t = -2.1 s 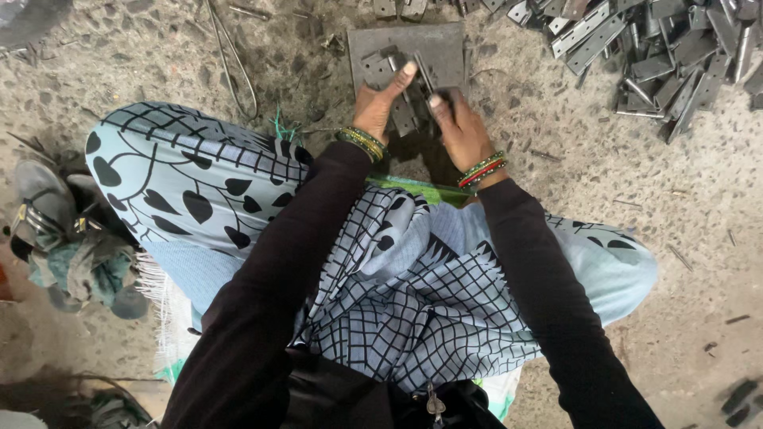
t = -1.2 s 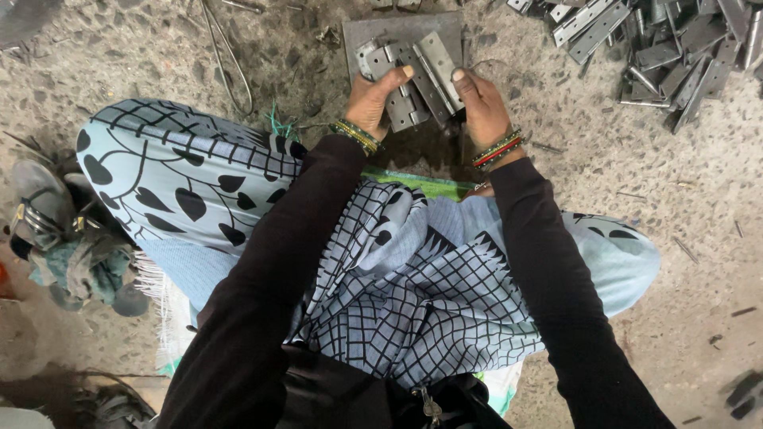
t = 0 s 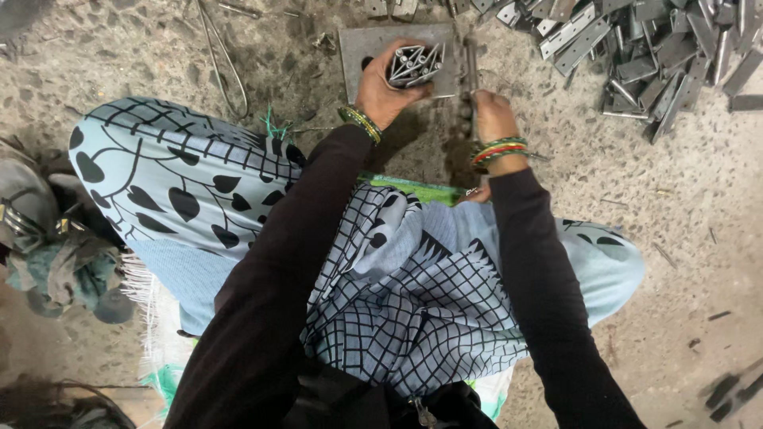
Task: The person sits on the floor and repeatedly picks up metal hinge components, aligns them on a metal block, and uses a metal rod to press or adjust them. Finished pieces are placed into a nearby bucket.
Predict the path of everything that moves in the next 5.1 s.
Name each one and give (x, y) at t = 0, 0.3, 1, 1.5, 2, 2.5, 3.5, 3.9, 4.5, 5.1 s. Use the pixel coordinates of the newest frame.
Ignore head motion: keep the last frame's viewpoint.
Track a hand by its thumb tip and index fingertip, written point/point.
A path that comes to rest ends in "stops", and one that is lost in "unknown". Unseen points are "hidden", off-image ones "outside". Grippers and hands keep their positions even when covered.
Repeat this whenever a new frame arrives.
first stack of metal hinges: (414, 66) (417, 76) (416, 68) (418, 63) (418, 66) (384, 54) hidden hidden hidden hidden
metal rod hammer: (470, 74) (597, 41) (412, 68) (416, 58) (451, 56) (489, 82) (476, 65) (461, 72) (442, 79) (442, 79)
second stack of metal hinges: hidden hidden hidden hidden hidden hidden hidden (330, 24) (328, 11) (349, 35)
left hand: (435, 92)/(428, 52) (433, 97)/(434, 61) (428, 91)/(419, 50) (433, 92)/(425, 54) (431, 94)/(426, 51) (391, 49)/(370, 40) outside (347, 21)/(338, 10) (339, 19)/(335, 5) (365, 42)/(356, 29)
right hand: (474, 86)/(471, 99) (573, 97)/(578, 54) (439, 109)/(441, 115) (445, 119)/(447, 121) (464, 112)/(458, 115) (481, 104)/(488, 111) (440, 127)/(448, 117) outside outside (467, 13)/outside

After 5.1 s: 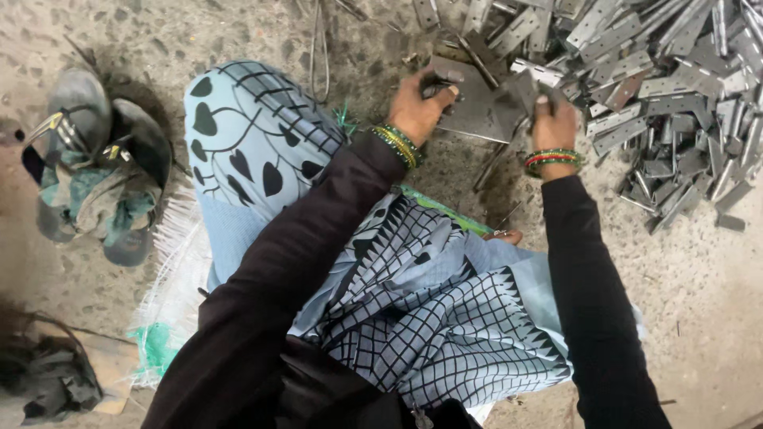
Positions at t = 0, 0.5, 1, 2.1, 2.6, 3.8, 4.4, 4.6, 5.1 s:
second stack of metal hinges: (439, 83) (438, 117) (445, 130) (435, 92) (435, 116) (440, 114) (447, 113) (442, 113) (436, 103)
steel hinge: (532, 93) (491, 140) (471, 140) hidden hidden hidden hidden hidden hidden
steel hinge: (479, 60) (479, 60) (479, 60) (573, 69) (482, 132) (471, 133) (471, 111) hidden hidden
left hand: (452, 94)/(445, 80) (452, 118)/(454, 110) (467, 127)/(447, 122) (444, 70)/(424, 80) (462, 118)/(440, 117) (466, 134)/(442, 125) (462, 97)/(433, 101) (462, 105)/(424, 104) (456, 103)/(446, 108)
right hand: (537, 98)/(539, 81) (507, 151)/(492, 164) (483, 153)/(476, 157) (544, 86)/(574, 65) (480, 154)/(504, 133) (464, 153)/(471, 141) (489, 143)/(490, 129) (512, 108)/(513, 103) (541, 90)/(559, 67)

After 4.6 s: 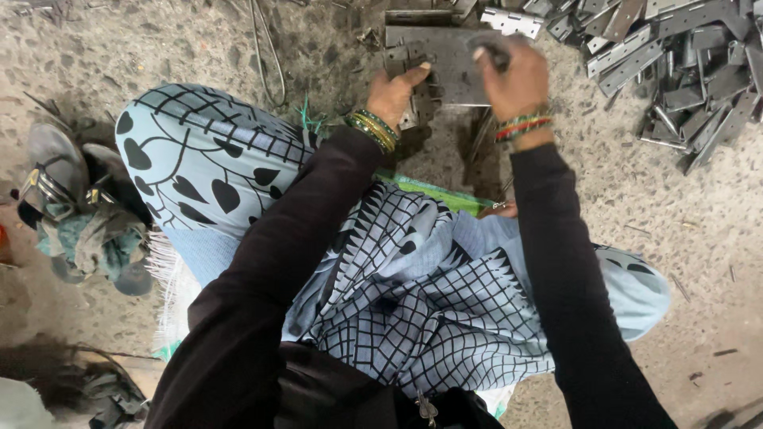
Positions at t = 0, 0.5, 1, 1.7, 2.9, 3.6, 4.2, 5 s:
second stack of metal hinges: (409, 79) (401, 68) (410, 73) (412, 79) (385, 62) (397, 70) (411, 91) (414, 84)
shiny steel hinge: (513, 21) (506, 10) (567, 66) (468, 96) hidden hidden hidden hidden
long steel hinge: (422, 18) (422, 18) (422, 18) (422, 18) (422, 18) outside (484, 86) (457, 88)
left hand: (425, 65)/(392, 71) (421, 64)/(414, 71) (425, 72)/(426, 77) (440, 89)/(427, 82) (403, 48)/(396, 57) (405, 51)/(399, 60) (440, 81)/(395, 77) (438, 76)/(404, 74)
right hand: (482, 57)/(483, 49) (519, 25)/outside (559, 92)/(556, 63) (469, 111)/(466, 115) (428, 67)/(431, 62) outside (487, 103)/(491, 97) (479, 91)/(476, 93)

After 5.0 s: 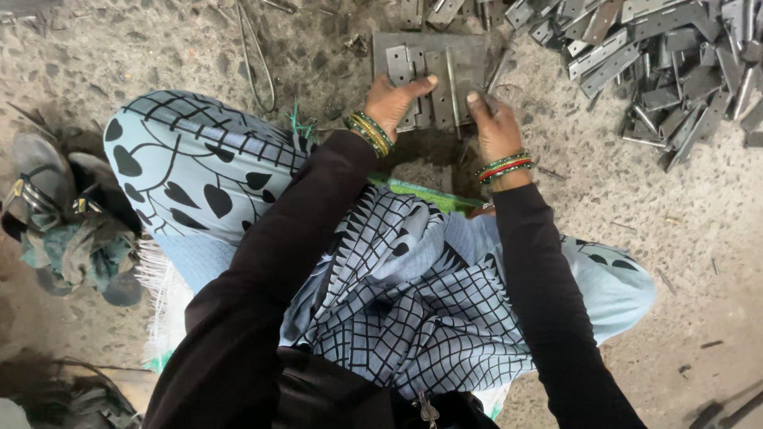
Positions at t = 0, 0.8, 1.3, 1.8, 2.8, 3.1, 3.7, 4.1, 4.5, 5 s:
second stack of metal hinges: (408, 83) (353, 46) (395, 60) (407, 70) (382, 57) (390, 64) (401, 78) (404, 73) (401, 76) (390, 60)
steel hinge: hidden hidden (511, 27) (484, 74) hidden hidden hidden hidden hidden hidden
steel hinge: hidden hidden hidden hidden (432, 3) (485, 9) (500, 79) (465, 78) (443, 93) hidden
left hand: (432, 75)/(398, 74) (368, 37)/(358, 38) (410, 59)/(408, 64) (422, 69)/(406, 70) (403, 57)/(396, 50) (413, 61)/(400, 51) (424, 66)/(382, 68) (434, 70)/(390, 66) (432, 70)/(410, 70) (405, 53)/(401, 54)
right hand: (473, 90)/(469, 92) outside (520, 64)/(512, 56) (492, 95)/(485, 95) outside (487, 18)/outside (503, 93)/(485, 102) (463, 101)/(464, 106) (448, 102)/(449, 102) (398, 116)/(411, 67)

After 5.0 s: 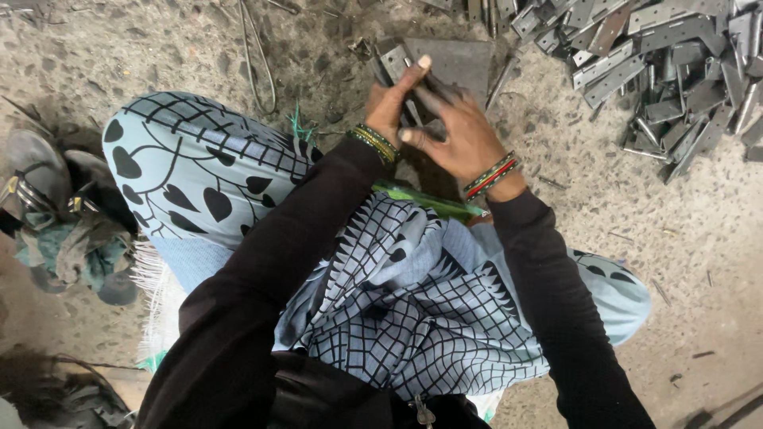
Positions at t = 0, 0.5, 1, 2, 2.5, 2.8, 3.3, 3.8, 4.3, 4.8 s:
second stack of metal hinges: (403, 76) (384, 67) (397, 77) (421, 87) (418, 91) (409, 73) (318, 54) (340, 53) (387, 75) (407, 81)
steel hinge: hidden hidden (490, 9) (450, 104) (461, 99) hidden hidden hidden hidden hidden
steel hinge: hidden hidden hidden hidden hidden hidden hidden hidden (490, 91) (458, 96)
left hand: (418, 70)/(413, 68) (401, 54)/(399, 54) (414, 62)/(406, 66) (445, 85)/(418, 76) (439, 90)/(421, 86) (431, 77)/(420, 75) (330, 28)/(321, 34) (348, 30)/(330, 33) (418, 71)/(398, 63) (439, 88)/(421, 69)
right hand: (410, 135)/(424, 85) (423, 6)/outside (476, 43)/(490, 22) (453, 118)/(465, 122) (484, 102)/(480, 113) (398, 150)/(418, 106) unknown

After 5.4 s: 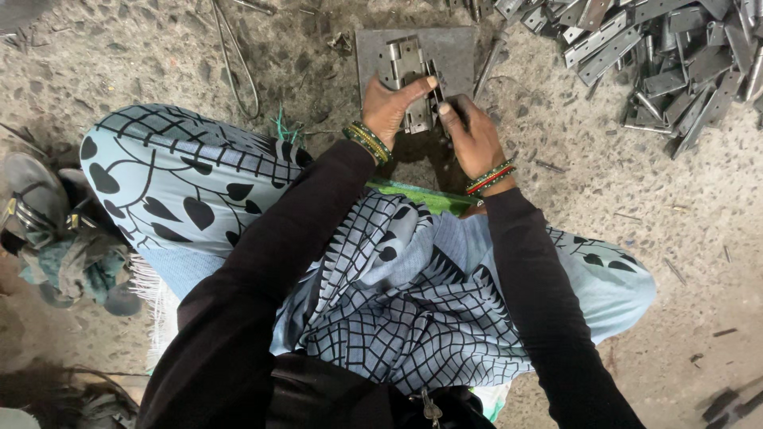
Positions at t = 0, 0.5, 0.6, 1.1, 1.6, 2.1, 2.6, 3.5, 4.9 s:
metal rod hammer: (488, 69) (488, 69) (488, 69) (488, 69) (488, 69) (488, 69) (488, 69) (512, 95) (452, 86)
second stack of metal hinges: (410, 81) (407, 83) (406, 84) (416, 87) (411, 69) (408, 48) (419, 65) (420, 70) (425, 58)
left hand: (431, 83)/(408, 66) (426, 84)/(419, 75) (425, 83)/(415, 73) (431, 86)/(414, 64) (420, 84)/(405, 60) (427, 76)/(385, 28) (435, 95)/(426, 40) (431, 99)/(430, 44) (432, 98)/(431, 45)
right hand: (446, 107)/(448, 106) (463, 98)/(454, 98) (461, 98)/(457, 97) (456, 99)/(452, 100) (435, 115)/(453, 77) (425, 130)/(437, 90) (462, 130)/(485, 126) (490, 139)/(509, 100) (473, 141)/(476, 154)

